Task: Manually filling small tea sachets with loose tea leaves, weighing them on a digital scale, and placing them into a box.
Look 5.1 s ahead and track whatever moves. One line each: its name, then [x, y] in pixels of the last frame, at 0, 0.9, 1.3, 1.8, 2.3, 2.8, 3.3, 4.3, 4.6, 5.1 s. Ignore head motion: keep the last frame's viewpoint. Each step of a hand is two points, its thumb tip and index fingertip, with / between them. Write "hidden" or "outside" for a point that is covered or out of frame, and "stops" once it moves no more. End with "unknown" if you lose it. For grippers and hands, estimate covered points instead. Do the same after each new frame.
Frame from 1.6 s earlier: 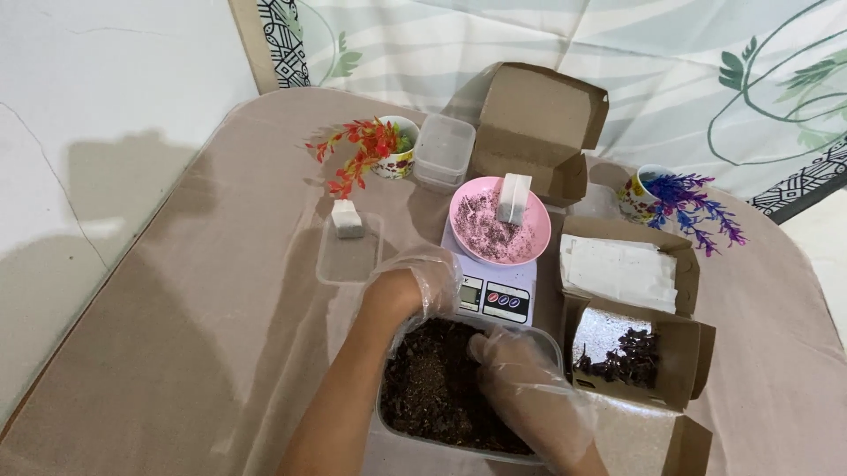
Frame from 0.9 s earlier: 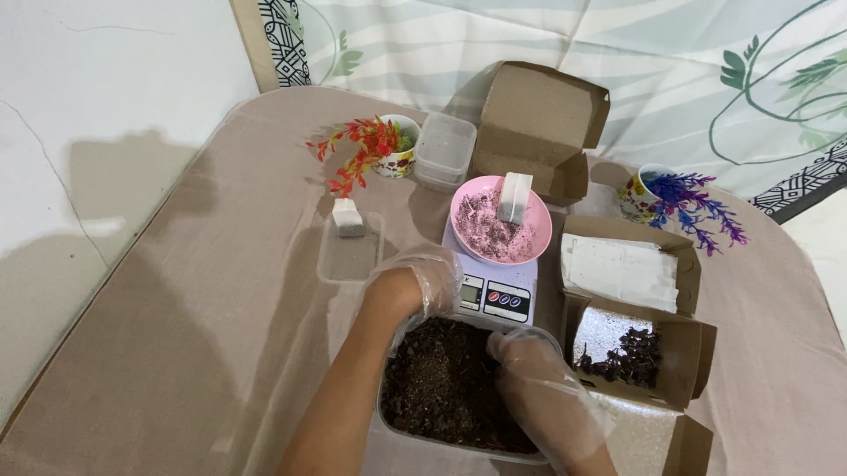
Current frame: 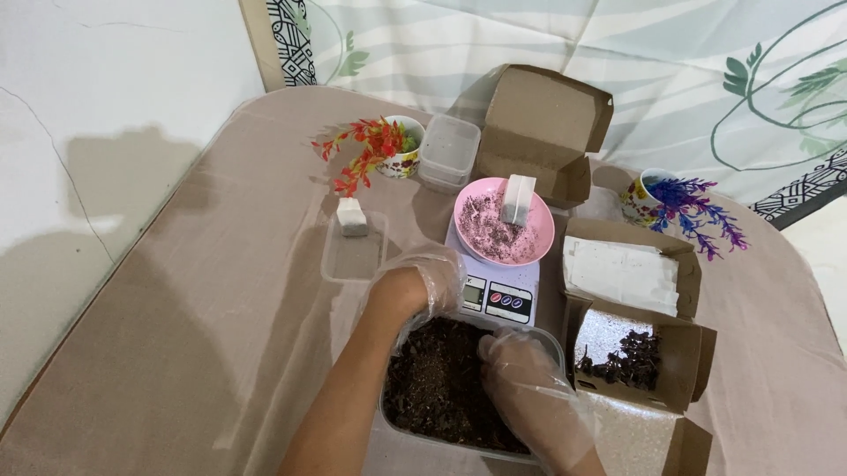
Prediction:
right hand: [502, 365]/[485, 370] [534, 352]/[512, 351] [544, 350]/[522, 344] [545, 344]/[523, 338] [604, 333]/[587, 328] [654, 357]/[628, 345] [637, 339]/[631, 349] [484, 371]/[476, 371] [483, 357]/[477, 369] [654, 344]/[643, 363]

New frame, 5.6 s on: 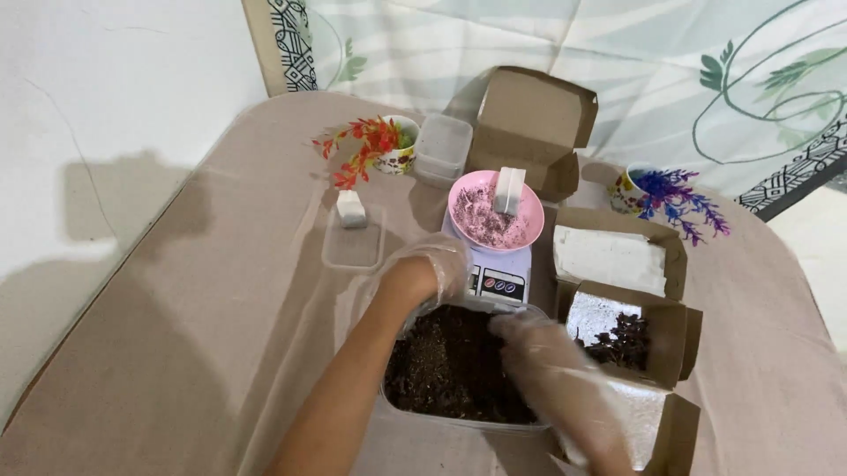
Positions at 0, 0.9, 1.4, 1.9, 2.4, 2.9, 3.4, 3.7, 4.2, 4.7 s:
left hand: [447, 286]/[451, 297] [459, 295]/[464, 299] [462, 300]/[467, 303] [464, 298]/[466, 304] [462, 300]/[466, 303] [461, 301]/[464, 307] [461, 294]/[465, 303] [463, 299]/[464, 305] [455, 292]/[464, 298] [463, 300]/[463, 307]
right hand: [528, 346]/[495, 325] [502, 346]/[484, 322] [477, 344]/[457, 323] [512, 363]/[482, 359] [503, 351]/[476, 351] [505, 384]/[469, 361] [511, 357]/[505, 383] [527, 376]/[515, 391] [523, 370]/[488, 367] [519, 385]/[480, 370]

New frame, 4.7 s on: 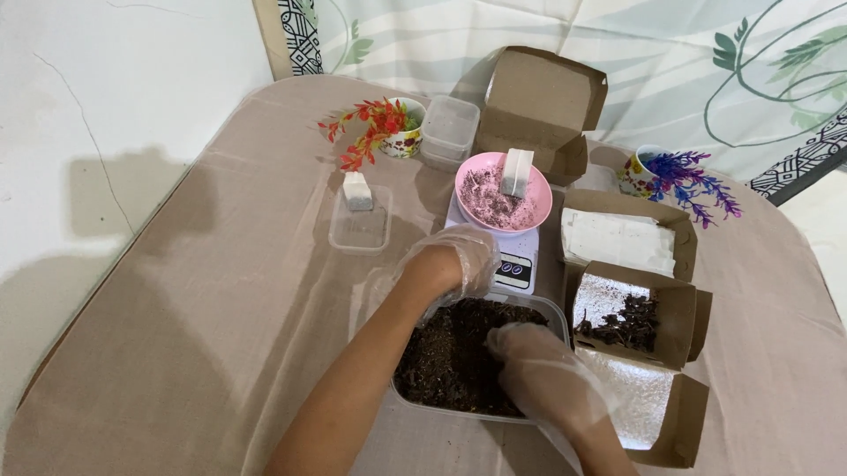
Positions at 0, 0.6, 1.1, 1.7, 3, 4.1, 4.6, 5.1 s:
left hand: [471, 285]/[471, 292] [468, 284]/[471, 289] [469, 278]/[472, 285] [471, 273]/[478, 282] [476, 283]/[476, 287] [489, 264]/[491, 278] [590, 370]/[538, 369] [545, 363]/[528, 346]
right hand: [527, 369]/[488, 355] [509, 365]/[495, 369] [528, 340]/[501, 340] [523, 346]/[512, 351] [607, 309]/[593, 297] [619, 377]/[542, 298] [590, 292]/[546, 253] [579, 321]/[486, 308]

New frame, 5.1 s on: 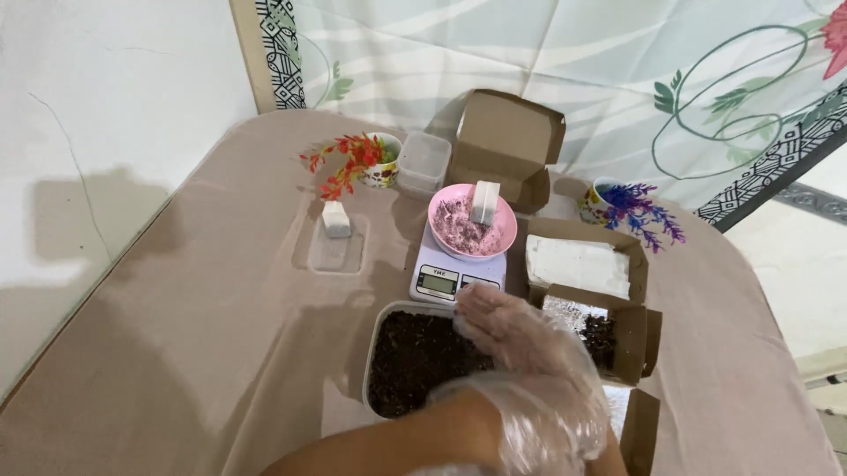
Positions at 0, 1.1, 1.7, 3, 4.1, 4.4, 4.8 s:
empty white tea sachet: hidden hidden hidden [621, 221] [492, 267] [506, 284] [498, 292]
left hand: [521, 381]/[504, 365] [531, 410]/[521, 424] [462, 305]/[448, 317] [453, 297]/[471, 296] [491, 229]/[481, 242] [512, 249]/[511, 252] [518, 249]/[503, 239]
right hand: [544, 336]/[459, 326] [481, 353]/[473, 353] [563, 265]/[566, 261] [647, 209]/[647, 210] [523, 296]/[511, 279] [537, 279]/[536, 264] [524, 280]/[526, 261]

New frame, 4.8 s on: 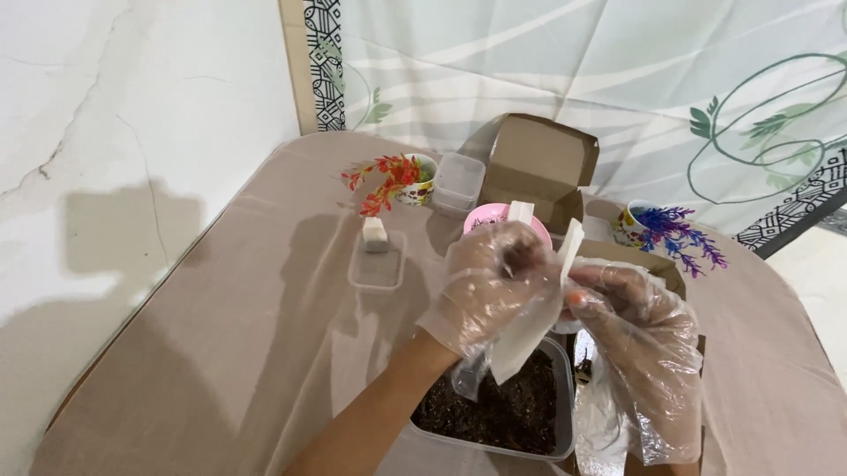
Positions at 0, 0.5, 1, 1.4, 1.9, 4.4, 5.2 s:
empty white tea sachet: [540, 309] [554, 299] [578, 261] [575, 258] [583, 256] [546, 263] [553, 269]
left hand: [559, 269]/[543, 259] [574, 273]/[570, 271] [562, 270]/[569, 267] [555, 266]/[568, 267] [576, 289]/[574, 262] [533, 260]/[524, 246] [535, 249]/[530, 254]
right hand: [567, 299]/[568, 280] [582, 294]/[574, 279] [556, 301]/[554, 275] [548, 305]/[557, 280] [571, 289]/[564, 284] [550, 284]/[557, 281] [549, 284]/[574, 288]

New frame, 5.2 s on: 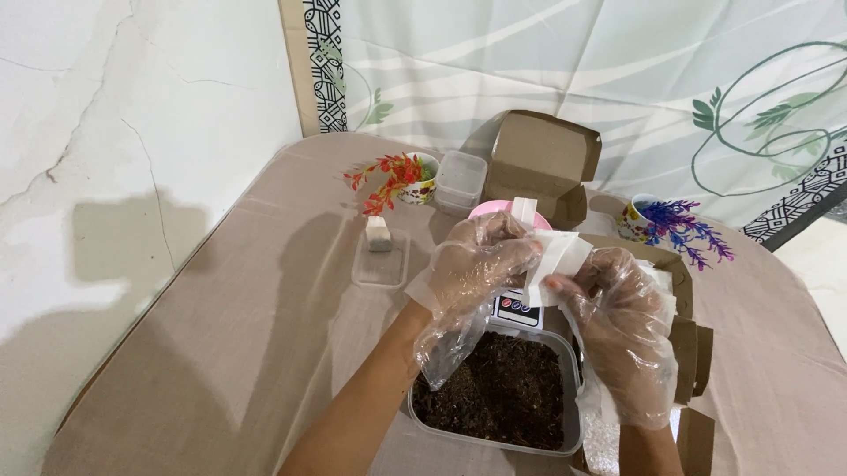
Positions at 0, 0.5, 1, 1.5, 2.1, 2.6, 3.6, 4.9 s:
empty white tea sachet: [556, 263] [562, 260] [558, 270] [541, 273] [554, 293] [566, 277] [581, 269] [586, 272]
left hand: [537, 244]/[532, 249] [557, 274]/[554, 250] [541, 253]/[542, 244] [534, 256]/[534, 248] [541, 275]/[541, 262] [555, 276]/[562, 266] [570, 283]/[570, 275] [569, 293]/[575, 274]
right hand: [552, 278]/[577, 282] [554, 281]/[572, 279] [532, 301]/[536, 253] [545, 325]/[548, 319] [577, 293]/[572, 292] [582, 297]/[574, 295] [578, 302]/[586, 291] [586, 293]/[584, 295]

